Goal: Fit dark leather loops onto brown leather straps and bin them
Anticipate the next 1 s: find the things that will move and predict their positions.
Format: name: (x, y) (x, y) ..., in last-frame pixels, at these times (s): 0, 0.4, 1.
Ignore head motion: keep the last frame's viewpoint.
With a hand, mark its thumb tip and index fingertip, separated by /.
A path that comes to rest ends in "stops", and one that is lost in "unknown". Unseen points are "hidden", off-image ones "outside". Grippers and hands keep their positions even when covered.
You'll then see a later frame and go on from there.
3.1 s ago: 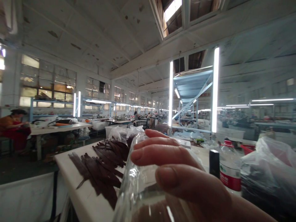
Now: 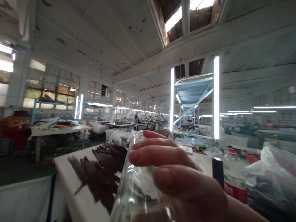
clear glass bottle: hidden (124, 197) outside

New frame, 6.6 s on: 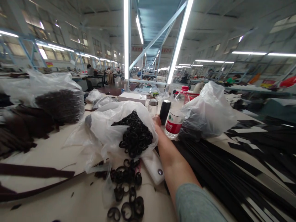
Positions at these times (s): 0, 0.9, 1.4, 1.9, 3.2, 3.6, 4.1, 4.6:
right hand: (151, 116)/(154, 116) (138, 123)/(136, 121) (133, 149)/(128, 140) (139, 158)/(135, 148) (162, 183)/(163, 177) (97, 197)/(98, 186) (120, 198)/(119, 187) (124, 192)/(120, 183)

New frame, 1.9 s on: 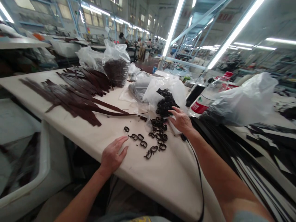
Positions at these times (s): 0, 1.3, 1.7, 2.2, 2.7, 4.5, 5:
brown leather strap: (113, 113) (113, 113) (113, 113) (113, 113) (113, 113) (113, 113) (105, 110)
right hand: (169, 117)/(167, 111) (181, 131)/(182, 131) (148, 123)/(147, 120) (157, 129)/(156, 126) (158, 129)/(155, 126) (122, 122)/(119, 119) (110, 114)/(111, 109)

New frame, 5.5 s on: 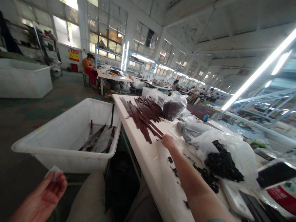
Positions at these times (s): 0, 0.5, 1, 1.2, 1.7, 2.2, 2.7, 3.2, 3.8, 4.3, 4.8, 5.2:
translucent white sleeve: hidden (77, 178) (89, 160) (86, 165) (93, 181) (86, 176) (93, 188) (78, 186) (93, 177) (94, 182) (98, 182) (104, 186)
brown leather strap: (156, 133) (155, 125) (109, 182) (109, 198) (114, 204) (116, 193) (112, 208) (104, 221) (99, 197) (105, 205) (106, 203) (109, 203)
right hand: (160, 139)/(162, 137) (158, 129)/(158, 130) (129, 200)/(130, 209) (130, 221)/outside outside (124, 206)/outside (114, 211)/outside outside (106, 211)/outside (113, 212)/outside (111, 207)/(112, 220) (111, 202)/(114, 216)

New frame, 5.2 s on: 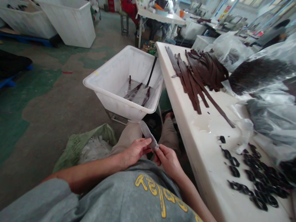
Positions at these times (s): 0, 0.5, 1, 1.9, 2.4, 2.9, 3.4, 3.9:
translucent white sleeve: (148, 134) (148, 137) (149, 132) (162, 137) (170, 156) (180, 174) hidden hidden
brown leather strap: (155, 149) (155, 150) (160, 152) (159, 130) (163, 140) (167, 155) (165, 156) (172, 154)
left hand: (151, 138)/(152, 141) (145, 129)/(148, 131) (159, 148)/(159, 142) (167, 144)/(168, 143) (172, 156)/(169, 154) (156, 130)/(155, 128) (166, 148)/(166, 141) (175, 152)/(170, 140)
right hand: (155, 148)/(156, 157) (154, 150)/(156, 159) (164, 152)/(157, 152) (166, 155)/(164, 164) (172, 164)/(170, 176) (191, 180)/(187, 192) (168, 161)/(167, 169) (168, 155)/(167, 152)

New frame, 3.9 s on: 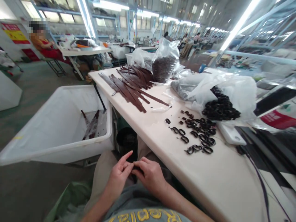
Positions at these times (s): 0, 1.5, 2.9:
brown leather strap: (136, 165) (193, 163) (147, 171)
dark leather loop: hidden (186, 132) (143, 170)
left hand: (134, 163)/(132, 152) (184, 130)/(184, 128) (142, 173)/(141, 168)
right hand: (133, 170)/(133, 167) (184, 158)/(185, 162) (142, 174)/(148, 180)

